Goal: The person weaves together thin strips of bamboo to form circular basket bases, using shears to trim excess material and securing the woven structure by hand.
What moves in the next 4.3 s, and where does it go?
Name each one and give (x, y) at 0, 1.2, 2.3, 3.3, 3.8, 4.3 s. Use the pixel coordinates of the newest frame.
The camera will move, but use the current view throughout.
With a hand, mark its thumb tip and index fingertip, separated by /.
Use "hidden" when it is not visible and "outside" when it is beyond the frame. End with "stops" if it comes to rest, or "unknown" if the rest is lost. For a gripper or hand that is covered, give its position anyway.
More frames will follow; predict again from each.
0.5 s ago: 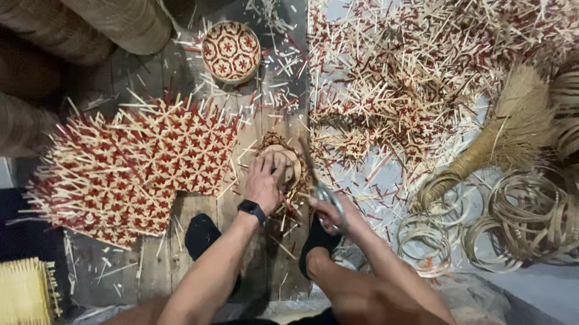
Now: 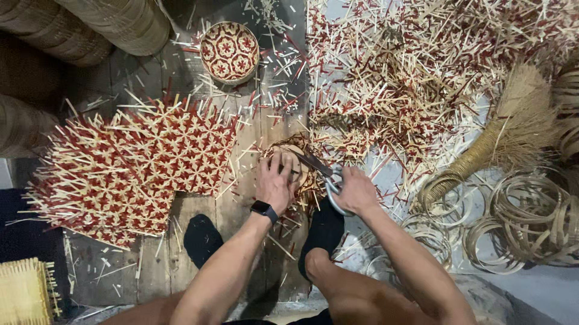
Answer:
large metal shears: (329, 177) (339, 173) (322, 167) (323, 167) (324, 172) (330, 171)
left hand: (293, 183)/(289, 155) (299, 183)/(275, 156) (293, 188)/(292, 159) (290, 190)/(286, 163) (292, 192)/(284, 162) (290, 194)/(294, 166)
right hand: (332, 188)/(346, 174) (344, 181)/(361, 173) (333, 177)/(339, 165) (340, 178)/(342, 163) (339, 177)/(342, 166) (345, 180)/(349, 166)

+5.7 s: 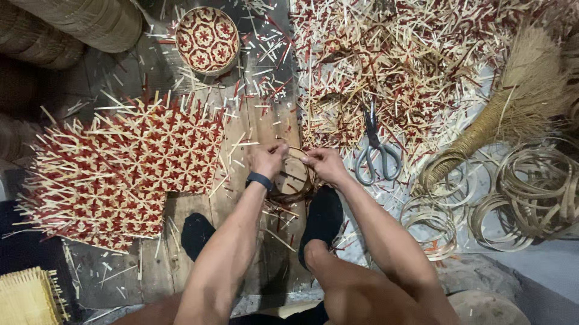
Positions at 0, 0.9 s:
left hand: (285, 146)/(279, 147) (266, 175)/(260, 174)
right hand: (303, 160)/(305, 158) (309, 169)/(311, 171)

